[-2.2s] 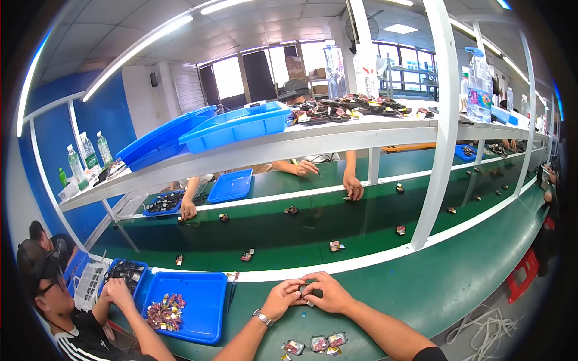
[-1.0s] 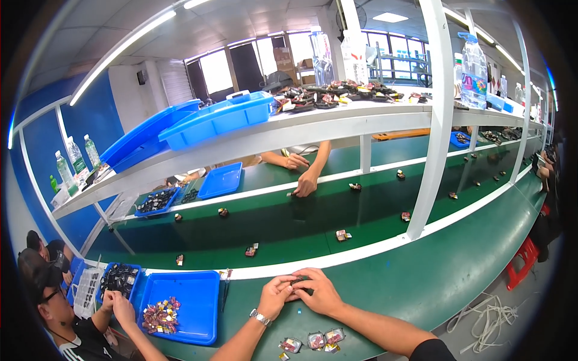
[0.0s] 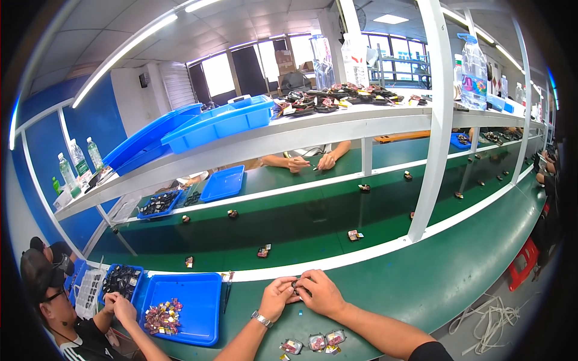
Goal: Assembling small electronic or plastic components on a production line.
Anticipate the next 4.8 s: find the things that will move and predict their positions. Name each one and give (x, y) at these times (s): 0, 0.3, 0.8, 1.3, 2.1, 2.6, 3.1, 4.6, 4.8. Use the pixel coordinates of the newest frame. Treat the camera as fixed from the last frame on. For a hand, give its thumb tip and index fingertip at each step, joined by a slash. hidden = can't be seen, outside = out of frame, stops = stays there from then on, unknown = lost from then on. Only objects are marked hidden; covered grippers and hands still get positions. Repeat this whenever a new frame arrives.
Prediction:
small black electronic module with battery: (296, 286) (295, 287) (299, 292) (304, 290) (302, 287) (311, 288) (298, 282) (370, 233) (370, 233)
small black electronic module with battery: (263, 252) (263, 252) (263, 252) (263, 252) (263, 252) (263, 252) (263, 252) (292, 296) (290, 293)
right hand: (301, 289)/(301, 285) (300, 290)/(300, 285) (301, 286)/(301, 279) (300, 288)/(301, 282) (301, 290)/(300, 285) (302, 286)/(301, 282) (303, 277)/(303, 274) (300, 287)/(301, 281) (302, 288)/(300, 282)

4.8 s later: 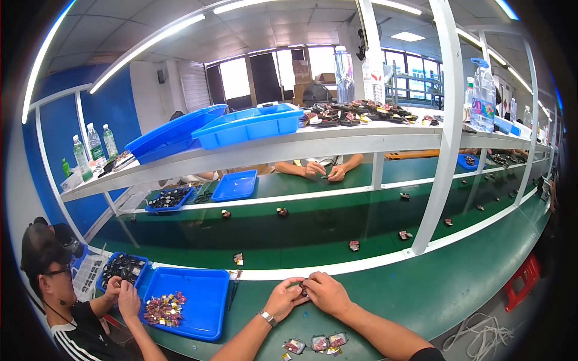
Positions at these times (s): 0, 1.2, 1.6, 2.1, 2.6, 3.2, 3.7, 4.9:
small black electronic module with battery: (304, 290) (312, 292) (315, 289) (312, 290) (310, 286) (306, 284) (306, 285) (324, 248)
left hand: (301, 288)/(303, 281) (305, 295)/(309, 284) (300, 291)/(305, 283) (299, 292)/(303, 283) (300, 290)/(302, 283) (300, 289)/(302, 281) (302, 289)/(305, 282) (291, 283)/(292, 276)
right hand: (308, 291)/(307, 285) (311, 298)/(310, 294) (309, 296)/(308, 291) (307, 295)/(305, 290) (306, 296)/(302, 290) (309, 292)/(308, 287) (308, 291)/(309, 286) (328, 244)/(333, 242)

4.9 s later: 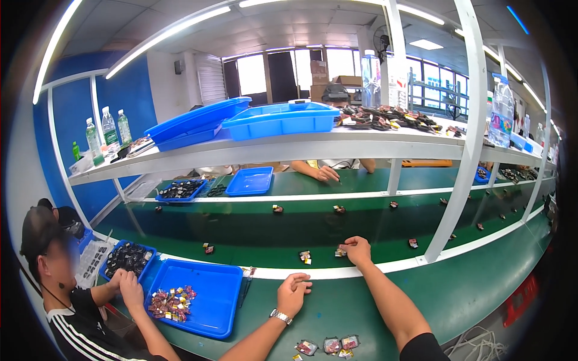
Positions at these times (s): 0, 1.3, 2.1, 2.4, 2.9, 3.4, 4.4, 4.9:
small black electronic module with battery: (342, 250) (385, 242) stops
small black electronic module with battery: (305, 257) (336, 288) (336, 284) (335, 286) (333, 287) (329, 284) (328, 284) (323, 285)
left hand: (304, 284)/(305, 277) (310, 289)/(316, 282) (314, 295)/(318, 283) (315, 295)/(318, 284) (313, 290)/(318, 284) stops
right hand: (342, 247)/(347, 244) (323, 295)/(324, 289) (322, 297)/(320, 291) (321, 299)/(319, 294) (321, 296)/(319, 292) (318, 295)/(315, 290) (321, 289)/(322, 285) (321, 291)/(321, 286)

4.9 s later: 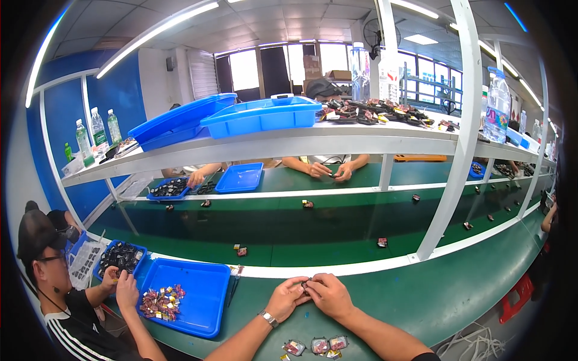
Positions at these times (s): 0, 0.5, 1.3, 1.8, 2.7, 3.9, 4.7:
small black electronic module with battery: (306, 286) (309, 288) (315, 275) (379, 240) stops
small black electronic module with battery: (339, 343) (339, 343) (339, 343) (339, 343) (313, 298) (315, 300) (315, 294)
left hand: (302, 288)/(306, 279) (301, 285)/(304, 278) (295, 285)/(294, 273) (292, 283)/(296, 280) (308, 292)/(315, 284) (311, 297)/(316, 290) (311, 299)/(314, 287)
right hand: (310, 289)/(310, 284) (309, 288)/(309, 282) (317, 272)/(320, 267) (341, 293)/(343, 288) (320, 303)/(313, 296) stops

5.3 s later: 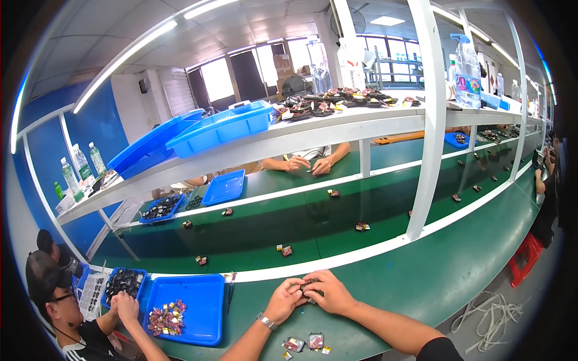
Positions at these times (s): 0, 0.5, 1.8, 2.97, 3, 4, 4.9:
small black electronic module with battery: (306, 291) (303, 288) (304, 288) (297, 287) (297, 287) (298, 287) (303, 249)
right hand: (308, 296)/(307, 291) (307, 295)/(304, 289) (309, 293)/(302, 289) (308, 291)/(306, 286) (309, 292)/(306, 286) (312, 291)/(308, 289) (301, 257)/(306, 242)

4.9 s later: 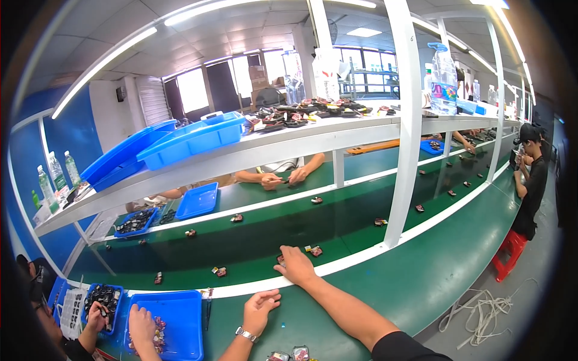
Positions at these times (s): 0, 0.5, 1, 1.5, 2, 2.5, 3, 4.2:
small black electronic module with battery: (315, 251) (328, 246) (284, 309) (283, 301) (285, 303) stops
left hand: (273, 300)/(275, 294) (280, 299)/(284, 295) (275, 299)/(288, 298) (277, 299)/(282, 290) (279, 301)/(282, 291) (279, 300)/(282, 291) (280, 300)/(284, 292) (281, 305)/(285, 296)
right hand: (279, 268)/(283, 253) (323, 250)/(334, 236) (294, 309)/(281, 294) (290, 303)/(284, 297) (292, 302)/(285, 296) (291, 304)/(285, 299) (295, 304)/(289, 299) (293, 308)/(291, 305)

